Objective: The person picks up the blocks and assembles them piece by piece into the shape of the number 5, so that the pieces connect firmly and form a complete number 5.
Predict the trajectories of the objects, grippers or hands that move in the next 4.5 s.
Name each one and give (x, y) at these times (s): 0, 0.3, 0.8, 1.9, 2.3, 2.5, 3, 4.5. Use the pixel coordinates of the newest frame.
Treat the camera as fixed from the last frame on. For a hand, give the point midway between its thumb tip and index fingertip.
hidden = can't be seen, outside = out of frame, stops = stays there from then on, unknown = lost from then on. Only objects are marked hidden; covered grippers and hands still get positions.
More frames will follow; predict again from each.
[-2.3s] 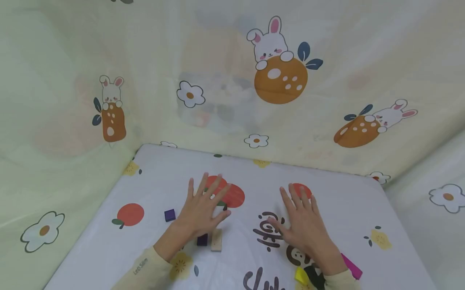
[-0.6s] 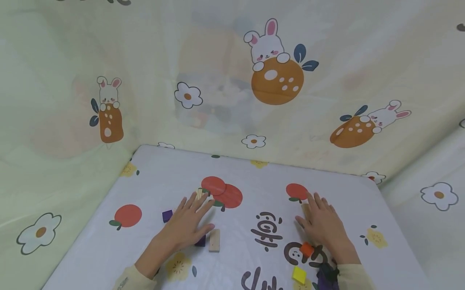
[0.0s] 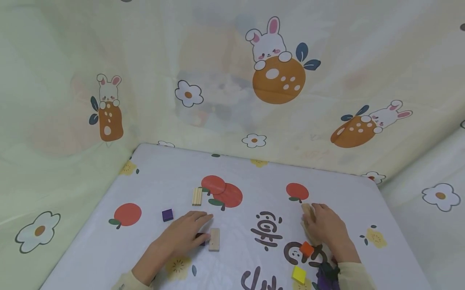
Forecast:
long wooden block: (307, 211) (307, 211) (308, 211) (304, 205) (292, 199) (283, 197) (273, 195) (261, 198)
left hand: (220, 223) (219, 227) (217, 231) (215, 233) (219, 234) (221, 235) (223, 238) (224, 238)
right hand: (314, 209) (314, 213) (315, 214) (310, 208) (300, 203) (292, 200) (281, 196) (268, 199)

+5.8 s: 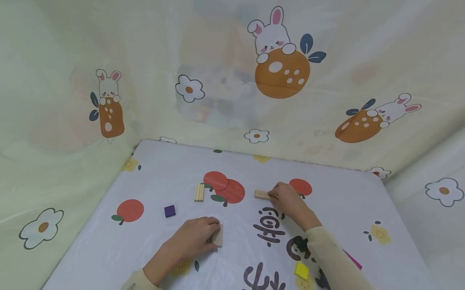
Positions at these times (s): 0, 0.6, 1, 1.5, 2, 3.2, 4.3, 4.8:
plain wooden block: (218, 235) (220, 226) (227, 212) (238, 204) (245, 199) (251, 198) stops
left hand: (228, 235) (229, 228) (235, 214) (245, 208) (251, 204) (259, 200) (260, 199) (253, 189)

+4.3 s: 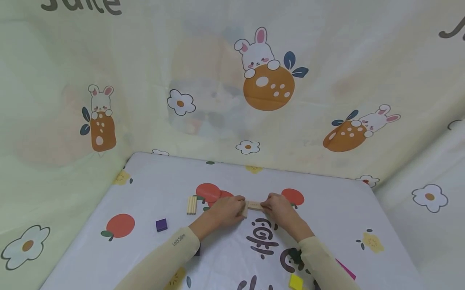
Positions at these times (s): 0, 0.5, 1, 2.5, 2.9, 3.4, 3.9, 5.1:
striped wooden block: (192, 205) (192, 205) hidden (205, 203) (218, 207) (235, 222) (241, 232) (243, 230)
left hand: (252, 208) (245, 199) (212, 197) (214, 205) (225, 212) (241, 225) (247, 232) (250, 229)

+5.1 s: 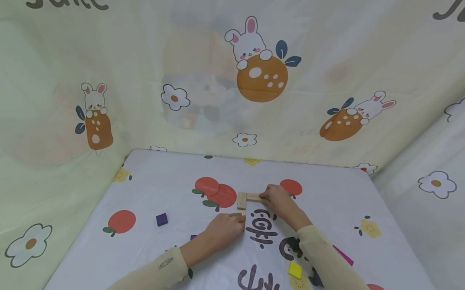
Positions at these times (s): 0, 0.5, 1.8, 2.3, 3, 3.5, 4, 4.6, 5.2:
left hand: (249, 222) (249, 219) (254, 206) unknown
right hand: (267, 197) (267, 197) (267, 197) (267, 197) (276, 193) (305, 207) (307, 232) (303, 242) (302, 241)

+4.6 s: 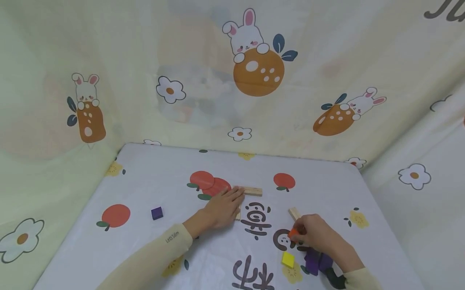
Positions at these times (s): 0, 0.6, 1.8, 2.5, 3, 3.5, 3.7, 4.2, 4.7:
orange cube: (294, 234) (293, 233) (282, 200) (276, 196) (272, 194) (267, 193) stops
right hand: (297, 234) (295, 233) (284, 201) (279, 195) (275, 194) (270, 194) (270, 194) (270, 193) (276, 188)

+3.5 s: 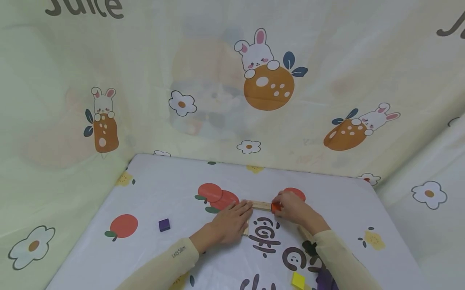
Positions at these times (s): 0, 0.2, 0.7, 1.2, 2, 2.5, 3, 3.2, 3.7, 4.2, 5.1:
long wooden block: (306, 234) (306, 234) (306, 234) (306, 234) (306, 234) (308, 235) (307, 234) (306, 232) (285, 226) (273, 224) (262, 230)
right hand: (279, 207) (279, 208) (278, 207) (285, 202) (313, 219) (315, 232) (312, 233) (311, 232) (291, 225) (280, 224) (270, 229)

